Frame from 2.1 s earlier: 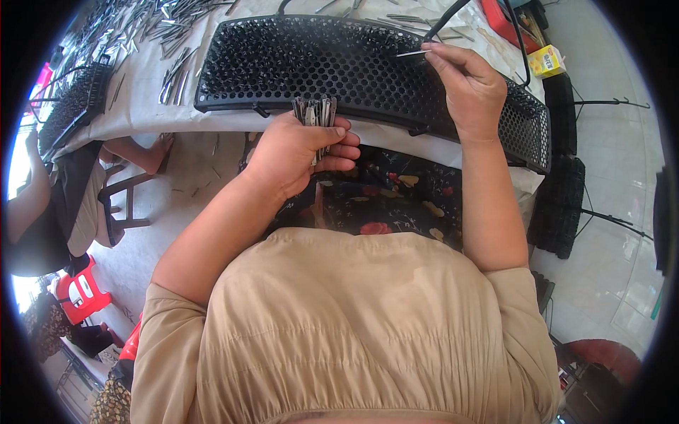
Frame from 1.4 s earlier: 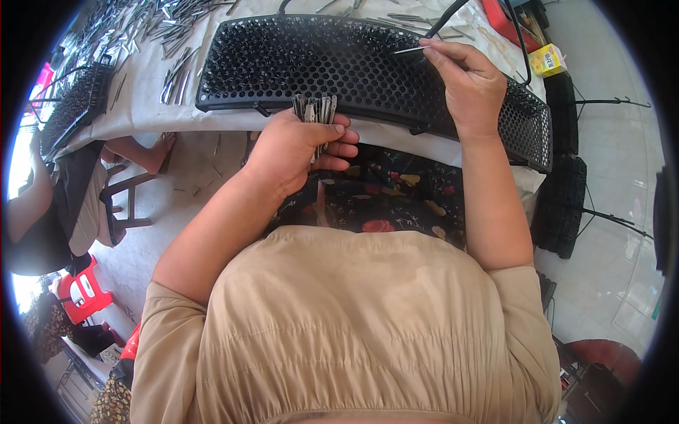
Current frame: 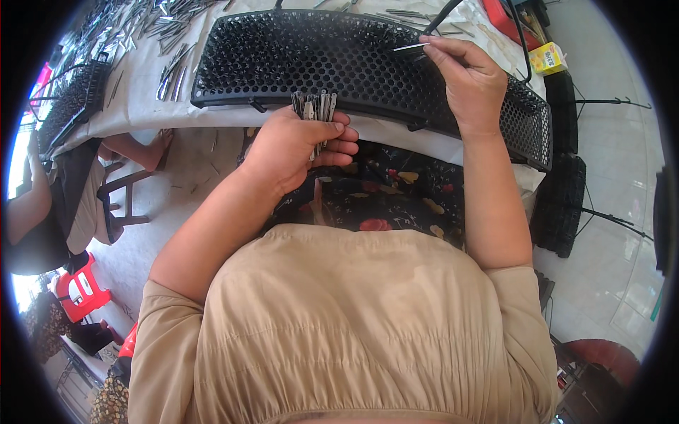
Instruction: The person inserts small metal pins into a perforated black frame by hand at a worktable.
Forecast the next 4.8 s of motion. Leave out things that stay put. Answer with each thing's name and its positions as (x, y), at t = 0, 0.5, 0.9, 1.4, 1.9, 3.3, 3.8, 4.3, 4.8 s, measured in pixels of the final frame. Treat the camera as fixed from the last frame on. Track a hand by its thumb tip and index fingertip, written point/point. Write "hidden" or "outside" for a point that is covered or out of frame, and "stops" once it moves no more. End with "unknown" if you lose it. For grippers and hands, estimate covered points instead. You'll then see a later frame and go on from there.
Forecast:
small bunch of metal pins: (412, 47) (400, 47) (414, 47) (414, 47) (411, 47) (386, 37) (391, 36) (396, 35) (394, 28)
right hand: (429, 48)/(429, 41) (421, 50)/(421, 41) (433, 50)/(434, 43) (436, 49)/(436, 40) (433, 49)/(434, 41) (392, 44)/(389, 33) (399, 40)/(397, 30) (410, 35)/(406, 27) (404, 34)/(399, 25)

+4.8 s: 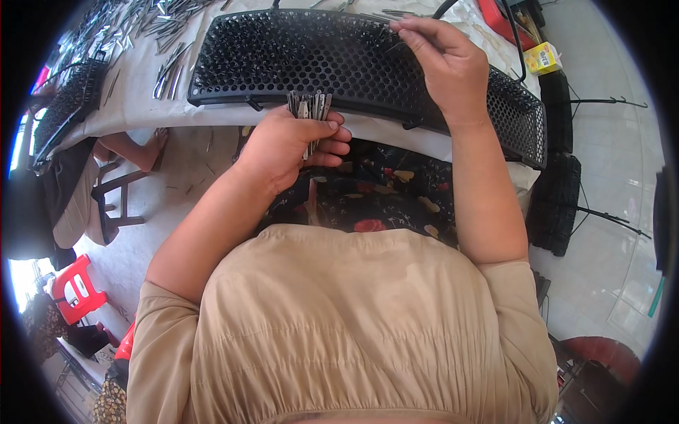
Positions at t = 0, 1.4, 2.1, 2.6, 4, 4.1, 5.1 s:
large bundle of metal pins: (309, 112) (318, 110) (325, 110) (326, 115) (331, 119) (331, 120) (301, 115)
small bunch of metal pins: hidden hidden (391, 81) (425, 58) hidden hidden hidden
left hand: (334, 123)/(338, 121) (342, 112)/(349, 114) (351, 117)/(359, 114) (351, 124)/(357, 125) (352, 124)/(359, 126) (351, 124)/(358, 126) (322, 118)/(328, 119)
right hand: (401, 33)/(396, 25) (385, 53)/(394, 40) (411, 65)/(411, 55) (437, 59)/(438, 51) (424, 53)/(421, 36) (424, 56)/(422, 38) (365, 26)/(367, 12)

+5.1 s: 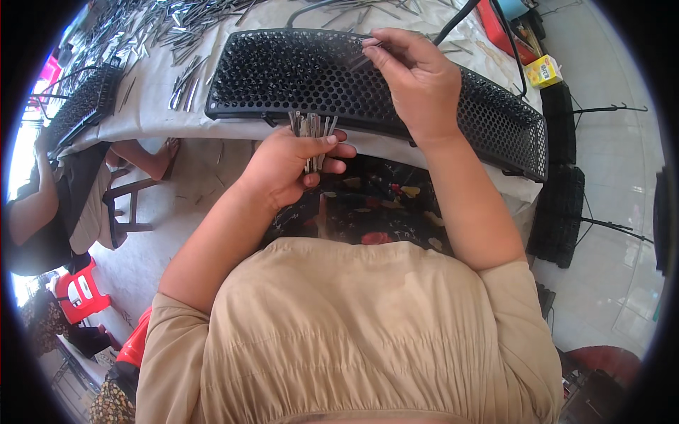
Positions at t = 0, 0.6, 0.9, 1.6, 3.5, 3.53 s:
small bunch of metal pins: (362, 57) (354, 56) (349, 50) hidden hidden hidden
right hand: (373, 49)/(375, 35) (367, 54)/(364, 40) (359, 53)/(357, 41) (339, 65)/(330, 49) (368, 61)/(365, 47) (368, 62)/(364, 48)

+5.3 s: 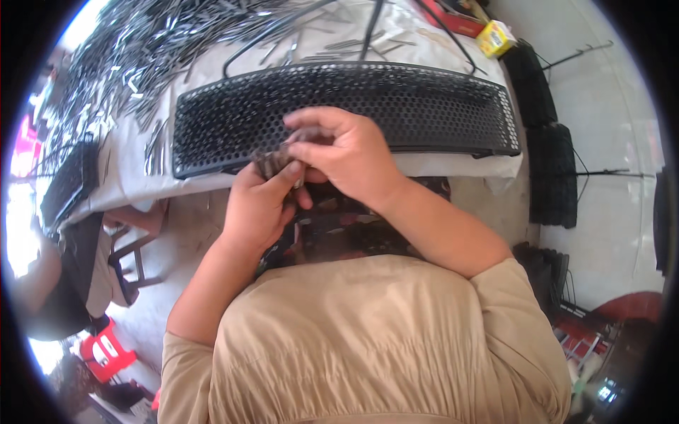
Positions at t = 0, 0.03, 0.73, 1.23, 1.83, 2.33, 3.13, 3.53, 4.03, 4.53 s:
large bundle of metal pins: (275, 164) (275, 166) (279, 164) (281, 163) (283, 162) (279, 162) (289, 165) stops
small bunch of metal pins: hidden hidden hidden hidden hidden hidden hidden hidden (374, 84) (349, 86)
left hand: (294, 165)/(306, 163) (297, 164)/(309, 162) (301, 165)/(308, 166) (302, 165)/(308, 165) (303, 166)/(309, 165) (302, 165)/(308, 166) (311, 168)/(320, 168) stops
right hand: (296, 143)/(292, 136) (299, 142)/(294, 133) (321, 82)/(318, 68) (325, 82)/(324, 69) (319, 88)/(317, 75) (319, 92)/(313, 77) (358, 82)/(367, 75) (329, 117)/(334, 103) (393, 75)/(395, 65) (362, 89)/(356, 78)

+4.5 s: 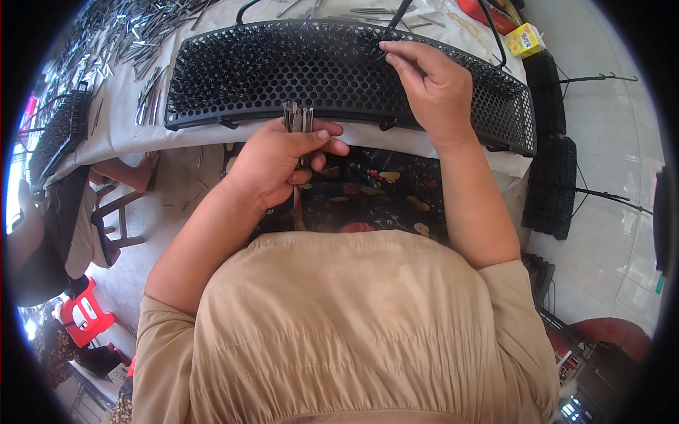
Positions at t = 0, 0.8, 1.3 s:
large bundle of metal pins: (299, 125) (303, 126) (317, 134)
left hand: (323, 133)/(336, 132) (326, 138)/(339, 134) (340, 147)/(357, 140)
right hand: (392, 57)/(389, 45) (394, 59)/(389, 44) (357, 112)/(354, 105)

